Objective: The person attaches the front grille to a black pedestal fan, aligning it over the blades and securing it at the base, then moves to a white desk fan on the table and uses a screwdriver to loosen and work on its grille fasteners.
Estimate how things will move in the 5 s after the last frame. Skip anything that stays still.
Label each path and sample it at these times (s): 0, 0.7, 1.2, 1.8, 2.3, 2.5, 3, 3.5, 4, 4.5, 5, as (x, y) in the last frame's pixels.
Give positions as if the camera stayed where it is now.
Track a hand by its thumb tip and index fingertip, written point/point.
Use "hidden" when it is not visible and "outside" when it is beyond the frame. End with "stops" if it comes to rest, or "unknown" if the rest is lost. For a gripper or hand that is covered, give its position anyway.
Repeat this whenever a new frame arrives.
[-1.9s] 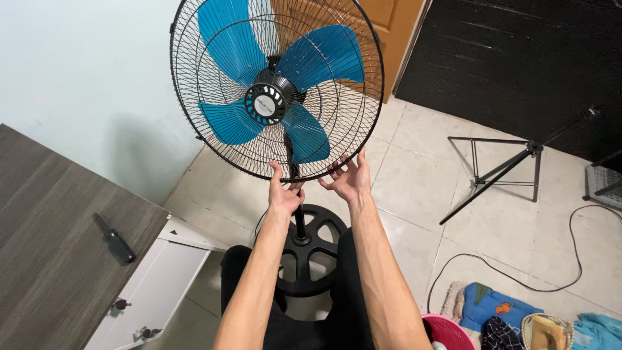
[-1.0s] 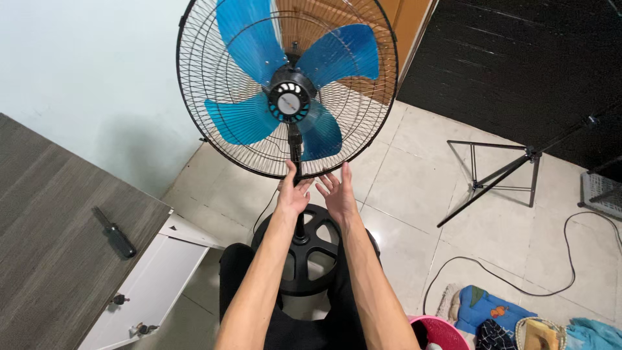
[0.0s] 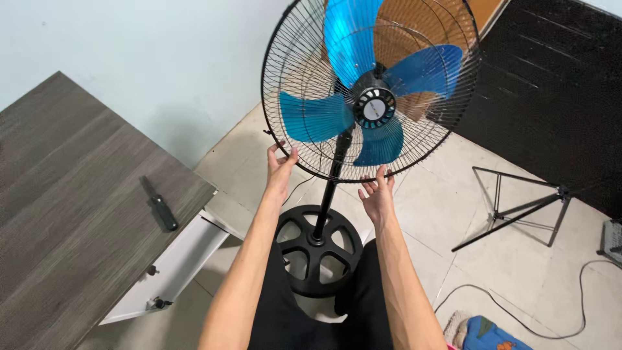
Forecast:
black pedestal fan with blue blades: (370, 105) (357, 108) (354, 118) (346, 118) (341, 120) (343, 122) (348, 119) stops
left hand: (305, 130)/(283, 121) (293, 144)/(263, 137) (291, 154)/(252, 141) (272, 140)/(232, 135) (269, 145)/(234, 142) (253, 144)/(248, 138) (253, 148)/(260, 140) (252, 146)/(261, 141) (258, 148)/(266, 141) (262, 149)/(262, 146) (255, 150)/(268, 148)
right hand: (385, 154)/(388, 157) (339, 161)/(324, 176) (340, 163)/(311, 163) (330, 163)/(308, 170) (326, 165)/(303, 168) (328, 165)/(298, 169) (335, 164)/(297, 173) (338, 164)/(302, 177) (341, 164)/(305, 177) stops

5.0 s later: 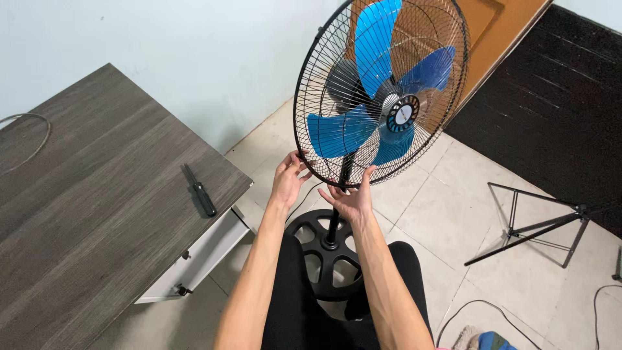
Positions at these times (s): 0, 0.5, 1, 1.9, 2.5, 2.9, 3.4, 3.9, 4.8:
black pedestal fan with blue blades: (392, 112) (390, 108) (388, 112) (372, 117) (366, 120) (363, 122) (369, 134) (380, 145) (383, 159)
left hand: (301, 136)/(313, 135) (306, 137)/(306, 135) (297, 138)/(305, 137) (322, 147)/(275, 140) (315, 151)/(276, 140) (312, 147)/(274, 135) (291, 146)/(282, 139) (262, 151)/(303, 140) (288, 146)/(302, 133)
right hand: (377, 157)/(339, 174) (377, 157)/(338, 172) (372, 161)/(335, 175) (355, 161)/(331, 178) (410, 146)/(420, 155) (413, 140)/(422, 147) (415, 161)/(423, 167) (458, 182)/(417, 171) (453, 192)/(432, 166)

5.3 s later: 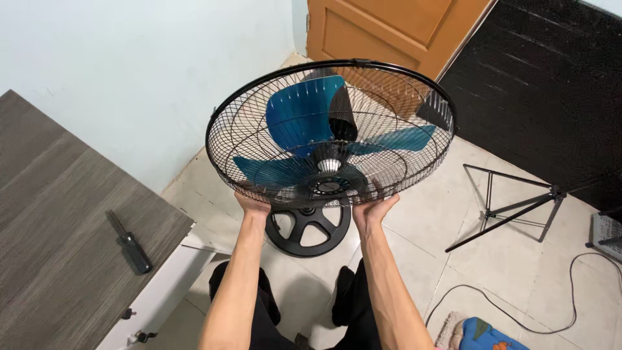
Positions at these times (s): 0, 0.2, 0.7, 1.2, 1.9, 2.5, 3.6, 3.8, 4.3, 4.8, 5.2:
black pedestal fan with blue blades: (329, 167) (328, 162) (323, 162) (323, 169) (330, 170) (328, 170) (325, 174) (322, 172) (319, 165) stops
left hand: (236, 157)/(247, 145) (233, 159)/(248, 142) (244, 172)/(246, 168) (279, 194)/(263, 171) (305, 176)/(261, 135) (305, 180)/(264, 140) (327, 171)/(280, 121) (351, 171)/(300, 116) (366, 167)/(299, 111) (360, 161)/(316, 113) (340, 162)/(361, 134)
right hand: (406, 186)/(377, 163) (402, 175)/(375, 156) (386, 191)/(371, 186) (368, 199)/(371, 180) (380, 185)/(413, 146) (363, 189)/(408, 150) (386, 170)/(460, 141) (383, 171)/(449, 135) (358, 179)/(431, 152) (349, 179)/(419, 154) (416, 178)/(412, 157)

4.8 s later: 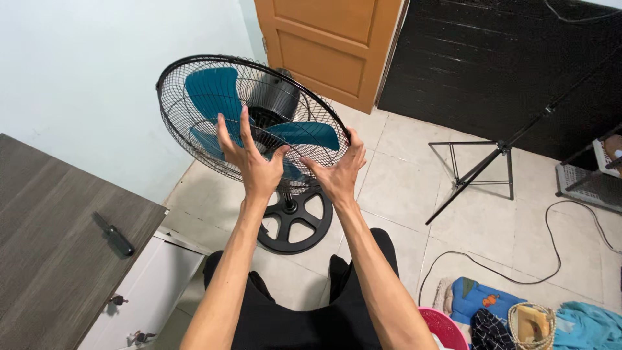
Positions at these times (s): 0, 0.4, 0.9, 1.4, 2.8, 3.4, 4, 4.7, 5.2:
black pedestal fan with blue blades: (264, 146) (262, 147) (259, 150) (258, 149) (259, 146) (252, 151) (247, 150) (246, 143) (260, 144)
left hand: (296, 139)/(242, 101) (282, 144)/(283, 112) (323, 156)/(287, 113) (322, 154)/(286, 115) (331, 148)/(298, 108) (304, 150)/(287, 117) (233, 125)/(199, 87) (241, 134)/(205, 53) (263, 135)/(225, 61)
right hand: (298, 160)/(348, 127) (348, 146)/(345, 131) (342, 145)/(341, 131) (341, 143)/(333, 136) (352, 135)/(344, 131) (316, 148)/(341, 121) (248, 144)/(271, 95) (247, 130)/(261, 66) (274, 126)/(282, 58)

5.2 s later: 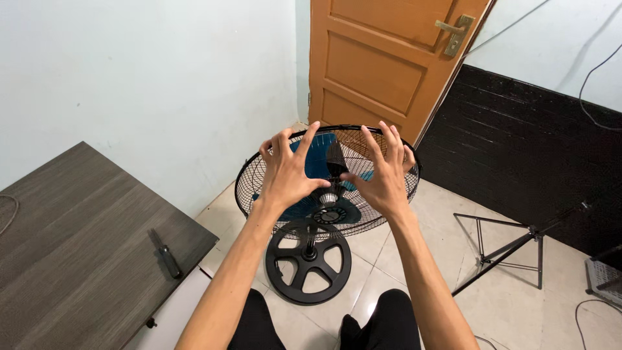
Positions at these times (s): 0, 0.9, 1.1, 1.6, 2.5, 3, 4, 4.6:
black pedestal fan with blue blades: (328, 196) (340, 210) (339, 211) (329, 209) (329, 215) (329, 200) (311, 194) (323, 196)
left hand: (329, 188)/(316, 124) (347, 199)/(325, 149) (344, 195)/(325, 147) (297, 201)/(265, 149) (289, 217)/(256, 166) (292, 206)/(257, 169) (276, 207)/(237, 180) (255, 221)/(260, 206)
right hand: (340, 182)/(364, 129) (360, 196)/(379, 139) (357, 192)/(380, 140) (345, 190)/(368, 140) (320, 223)/(378, 208) (309, 206)/(369, 194) (298, 201)/(349, 174) (317, 204)/(363, 175)

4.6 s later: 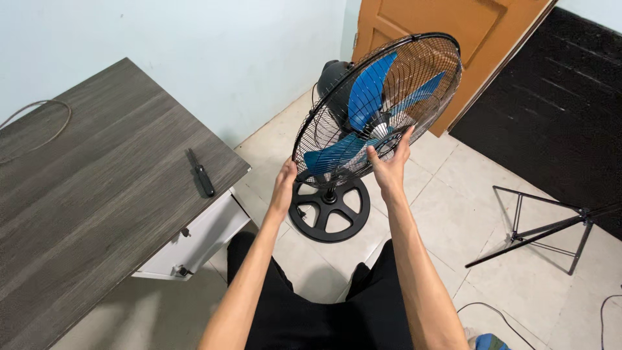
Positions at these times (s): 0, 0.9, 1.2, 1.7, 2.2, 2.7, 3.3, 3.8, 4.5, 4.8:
black pedestal fan with blue blades: (371, 130) (367, 138) (372, 131) (392, 131) (398, 114) (408, 98) (411, 93) (413, 94) (405, 98) (397, 108)
left hand: (297, 145)/(302, 134) (294, 145)/(291, 147) (301, 145)/(295, 150) (310, 159)/(325, 160) (341, 162)/(346, 152) (360, 146)/(364, 136) (370, 138)/(371, 128) (368, 136)/(369, 126) (359, 144)/(340, 129) (346, 153)/(329, 138)
right hand: (361, 140)/(419, 113) (353, 146)/(406, 136) (369, 132)/(404, 128) (341, 168)/(391, 149) (356, 154)/(405, 130) (369, 138)/(420, 115) (377, 132)/(425, 109) (375, 129)/(426, 107) (358, 138)/(410, 116) (351, 152)/(398, 130)

